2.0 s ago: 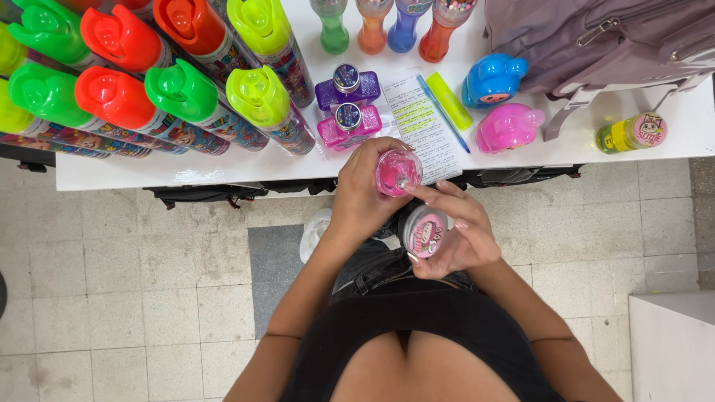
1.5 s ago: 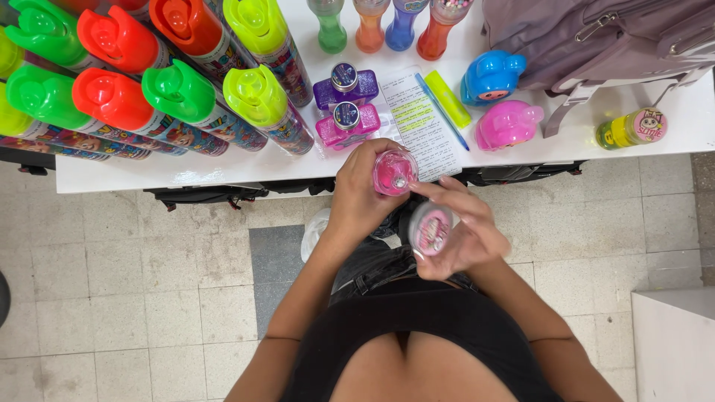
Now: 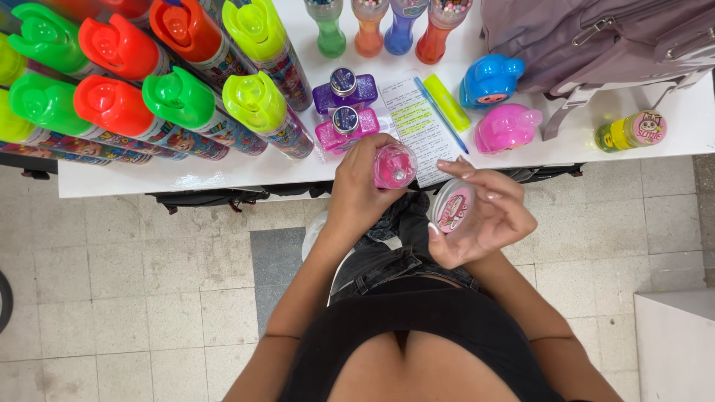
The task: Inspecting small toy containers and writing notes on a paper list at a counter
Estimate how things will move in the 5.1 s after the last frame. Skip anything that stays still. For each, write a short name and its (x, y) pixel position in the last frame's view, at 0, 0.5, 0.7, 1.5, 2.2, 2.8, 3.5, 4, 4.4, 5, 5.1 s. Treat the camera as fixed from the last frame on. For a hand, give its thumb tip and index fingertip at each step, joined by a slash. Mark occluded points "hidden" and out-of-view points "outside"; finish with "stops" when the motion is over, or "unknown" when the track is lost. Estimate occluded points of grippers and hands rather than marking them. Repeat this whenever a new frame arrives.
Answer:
pink slime jar: (394, 166) (398, 179) (409, 177) (409, 180) (420, 184) (419, 183) (416, 182) (423, 183) (416, 186) (419, 189) (421, 189)
pink slime jar's lid: (452, 208) (414, 172) (430, 170) (444, 177) (451, 181) (447, 179) (445, 183) (455, 181) (446, 188) (449, 192) (451, 192)
left hand: (402, 179)/(391, 145) (404, 195)/(407, 133) (419, 198)/(395, 122) (411, 184)/(404, 152) (414, 195)/(412, 160) (416, 192)/(411, 159) (397, 162)/(411, 158) (421, 188)/(412, 161) (395, 164)/(411, 160) (403, 163)/(418, 168) (405, 169)/(418, 168)
right hand: (418, 231)/(493, 198) (405, 194)/(427, 139) (428, 186)/(434, 138) (431, 207)/(442, 149) (440, 205)/(448, 150) (441, 198)/(440, 149) (435, 205)/(444, 159) (444, 202)/(449, 148) (436, 210)/(442, 167) (436, 212)/(437, 182) (433, 215)/(443, 169)

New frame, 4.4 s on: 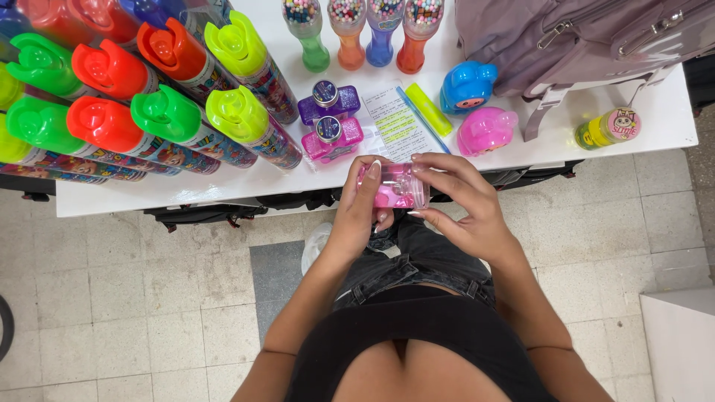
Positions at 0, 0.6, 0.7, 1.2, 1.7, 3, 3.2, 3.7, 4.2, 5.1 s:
pink slime jar: (397, 186) (400, 190) (402, 189) (409, 196) (415, 216) (369, 228) (376, 224) (407, 215) (486, 208) (551, 137)
pink slime jar's lid: (422, 185) (425, 190) (427, 189) (439, 197) (435, 203) (388, 227) (394, 219) (433, 213) (519, 206) (566, 133)
left hand: (374, 166)/(391, 162) (383, 165)/(399, 169) (384, 170)/(399, 170) (403, 189)/(405, 171) (423, 245)/(409, 202) (336, 226)/(354, 224) (344, 227)/(361, 224) (402, 234)/(404, 209) (503, 232)/(485, 194) (570, 171)/(592, 127)
right hand: (414, 208)/(416, 166) (415, 210)/(412, 180) (412, 213)/(418, 168) (427, 224)/(435, 166) (445, 209)/(418, 193) (356, 277)/(377, 211) (361, 262)/(377, 205) (408, 237)/(426, 199) (508, 209)/(518, 193) (569, 149)/(610, 110)

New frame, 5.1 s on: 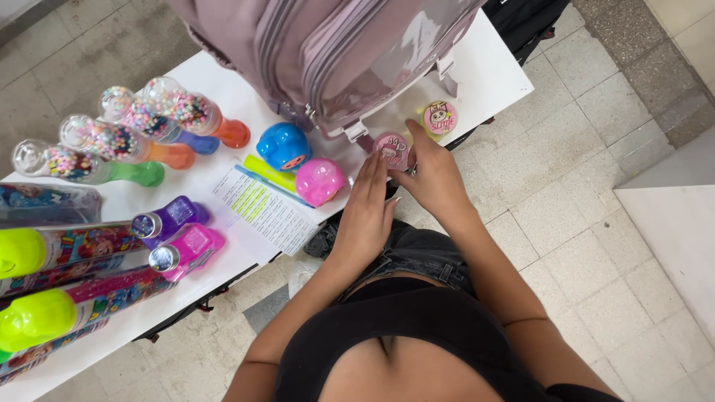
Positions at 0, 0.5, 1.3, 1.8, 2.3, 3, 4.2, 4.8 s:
yellow slime jar: (433, 118) (431, 127) (396, 193) (332, 241) (310, 253) (320, 247) (316, 245) (324, 239)
yellow slime jar's pink cartoon lid: (440, 116) (435, 119) (412, 175) (348, 245) (327, 257) (318, 278) (343, 321) (332, 317)
left hand: (395, 199)/(386, 156) (387, 177)/(394, 143) (393, 242)/(359, 194) (306, 281)/(287, 252) (251, 300)/(264, 278) (272, 257)/(299, 237) (265, 254)/(305, 273) (270, 253)/(297, 232)
right hand: (392, 171)/(408, 122) (427, 138)/(440, 94) (427, 179)/(388, 164) (336, 252)/(315, 241) (313, 290)/(301, 250) (295, 328)/(288, 263) (306, 367)/(286, 316) (291, 352)/(282, 309)

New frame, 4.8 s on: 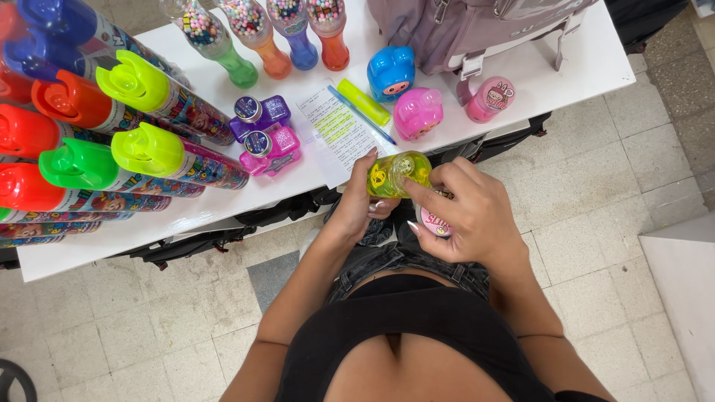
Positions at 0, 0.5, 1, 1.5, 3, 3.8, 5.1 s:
yellow slime jar: (399, 175) (398, 184) (393, 176) (379, 162) (383, 163) (391, 169) (393, 167)
yellow slime jar's pink cartoon lid: (436, 218) (448, 221) (451, 215) (430, 204) (408, 157) (421, 167) (420, 159)
left hand: (374, 153)/(387, 153) (377, 156)/(385, 157) (370, 154)/(381, 155) (349, 142)/(363, 138) (349, 146)/(375, 145) (379, 165)/(377, 158) (386, 165)/(380, 166)
right hand: (411, 225)/(404, 187) (425, 229)/(408, 182) (430, 220)/(419, 169) (414, 213)/(419, 144) (391, 180)/(392, 119) (404, 195)/(406, 135) (412, 167)/(407, 157)

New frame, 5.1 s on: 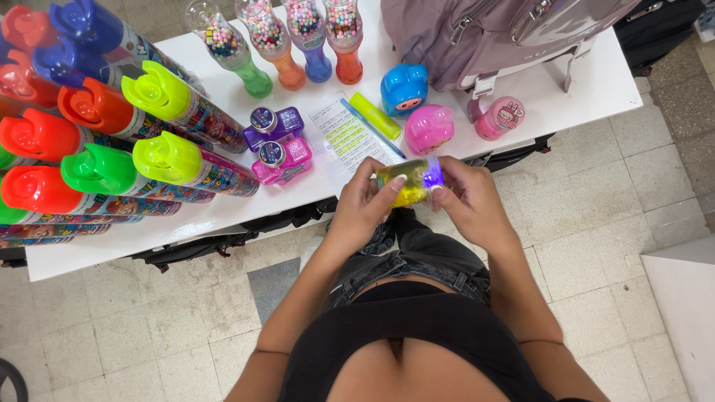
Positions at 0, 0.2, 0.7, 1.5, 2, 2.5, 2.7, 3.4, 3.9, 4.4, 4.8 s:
pink slime jar: (498, 118) (498, 118) (498, 118) (498, 118) (498, 118) (509, 111) (514, 109) (489, 164) (430, 170) (388, 194) (346, 205)
pink slime jar's lid: (508, 114) (508, 114) (508, 114) (508, 114) (508, 114) (518, 105) (522, 104) (496, 161) (417, 168) (375, 176) (345, 187)
yellow slime jar: (407, 183) (399, 183) (401, 187) (427, 187) (508, 155) (536, 139) (549, 136) (545, 146) (487, 176) (437, 173) (400, 195)
yellow slime jar's pink cartoon lid: (433, 176) (425, 178) (428, 182) (453, 178) (539, 145) (563, 127) (563, 134) (573, 118) (492, 147) (439, 145) (401, 172)
left hand: (400, 181)/(393, 182) (380, 166)/(394, 183) (389, 171)/(396, 185) (421, 184)/(415, 179) (459, 185)/(461, 168) (507, 145)/(526, 104) (513, 119)/(533, 98) (507, 174)/(519, 136) (443, 184)/(424, 141) (390, 199)/(359, 154) (334, 196)/(343, 181)
right hand: (427, 185)/(420, 174) (423, 200)/(418, 140) (416, 199)/(415, 148) (430, 182)/(436, 167) (526, 129)/(533, 126) (525, 132)/(573, 102) (526, 137)/(577, 105) (575, 131)/(578, 103) (513, 146)/(500, 138) (463, 152)/(442, 138) (387, 214)/(401, 161)

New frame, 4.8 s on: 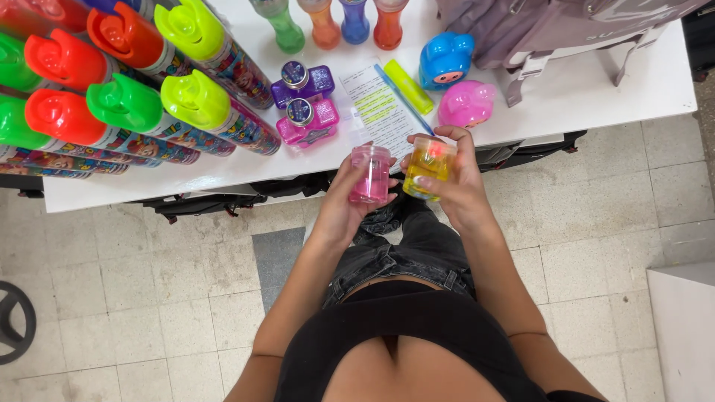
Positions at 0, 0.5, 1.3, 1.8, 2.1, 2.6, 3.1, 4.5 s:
pink slime jar: (370, 175) (388, 183) (530, 126) (532, 105) stops
pink slime jar's lid: (372, 155) (392, 180) (541, 122) (545, 98) stops
yellow slime jar: (428, 171) (439, 165) (561, 124) (569, 106) stops
yellow slime jar's pink cartoon lid: (435, 146) (439, 153) (573, 115) (584, 97) stops
yellow highlighter: (409, 87) (409, 87) (409, 87) (409, 87) (409, 87) (409, 87) (398, 77) (402, 125)
left hand: (363, 162)/(371, 149) (399, 199)/(394, 152) (530, 131)/(556, 92) (558, 100)/(576, 77) (528, 123)/(546, 110) (387, 122)/(387, 107) (382, 142)/(372, 114) (388, 145)/(380, 135)
right hand: (417, 187)/(437, 133) (403, 179)/(445, 132) (553, 117)/(598, 92) (568, 107)/(629, 57) (551, 85)/(555, 96) (393, 115)/(383, 104) (407, 104)/(415, 81) (385, 118)/(389, 124)

